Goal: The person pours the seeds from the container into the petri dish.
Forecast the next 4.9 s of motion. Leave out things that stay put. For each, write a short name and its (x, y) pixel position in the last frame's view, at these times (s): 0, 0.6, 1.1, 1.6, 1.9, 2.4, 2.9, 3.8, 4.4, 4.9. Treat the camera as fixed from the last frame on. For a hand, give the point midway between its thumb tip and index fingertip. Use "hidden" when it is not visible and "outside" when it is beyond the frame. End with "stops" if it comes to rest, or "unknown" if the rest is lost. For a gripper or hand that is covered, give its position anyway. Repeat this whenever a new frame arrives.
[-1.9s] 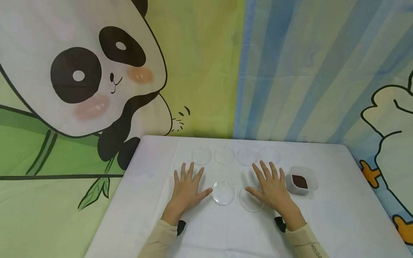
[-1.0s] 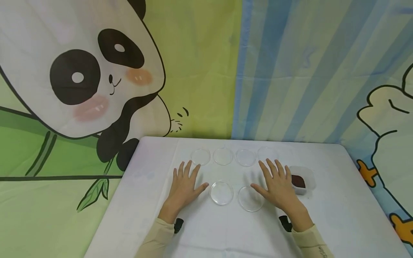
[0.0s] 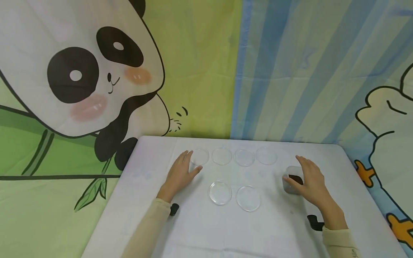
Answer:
clear plastic seed container: (297, 180) (297, 180) (299, 180) (299, 180) (296, 179) (283, 173) (267, 166) (236, 151) (221, 147) (215, 147)
right hand: (290, 168) (300, 172) (302, 176) (301, 178) (298, 178) (285, 172) (268, 165) (237, 150) (223, 145) (216, 144)

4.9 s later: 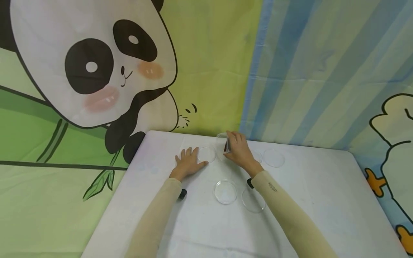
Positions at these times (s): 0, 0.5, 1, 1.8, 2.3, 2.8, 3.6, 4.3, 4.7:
right hand: (225, 143) (220, 144) (217, 143) stops

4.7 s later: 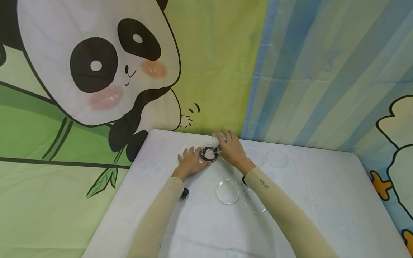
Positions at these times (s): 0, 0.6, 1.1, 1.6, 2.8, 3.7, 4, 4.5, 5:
clear plastic seed container: (219, 145) (222, 143) (231, 144) (248, 148) (303, 174) (316, 184) stops
right hand: (217, 142) (221, 142) (232, 142) (250, 146) (305, 173) (320, 182) (321, 182) (330, 175) (317, 166)

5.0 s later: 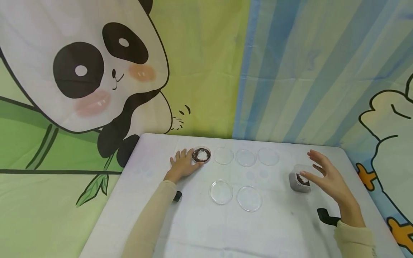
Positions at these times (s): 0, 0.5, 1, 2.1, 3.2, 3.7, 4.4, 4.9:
clear petri dish lid: (223, 156) (223, 156) (223, 156) (223, 156) (222, 156) (220, 156) (217, 152) (210, 150)
right hand: (305, 162) (275, 155) (254, 151) (227, 154) (222, 155) (220, 155) (215, 151) (209, 148)

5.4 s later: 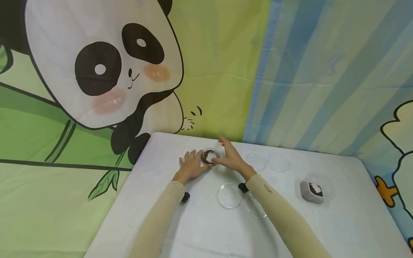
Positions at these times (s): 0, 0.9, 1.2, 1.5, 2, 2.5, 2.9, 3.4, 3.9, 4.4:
clear petri dish lid: (215, 150) (208, 153) (207, 154) (207, 155) (207, 155) (209, 157) stops
right hand: (213, 148) (204, 150) (202, 151) (202, 152) (202, 153) (207, 152) (222, 155) (245, 166) (267, 179) (278, 183)

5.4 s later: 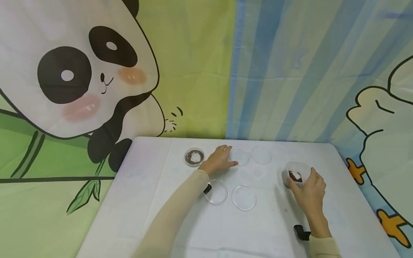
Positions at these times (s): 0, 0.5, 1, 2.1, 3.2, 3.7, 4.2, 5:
clear plastic seed container: (297, 176) (297, 175) (297, 175) (285, 166) (266, 156) (261, 153) (258, 153) (256, 152)
right hand: (301, 175) (302, 177) (301, 177) (289, 165) (268, 155) (261, 153) (258, 152) (255, 152)

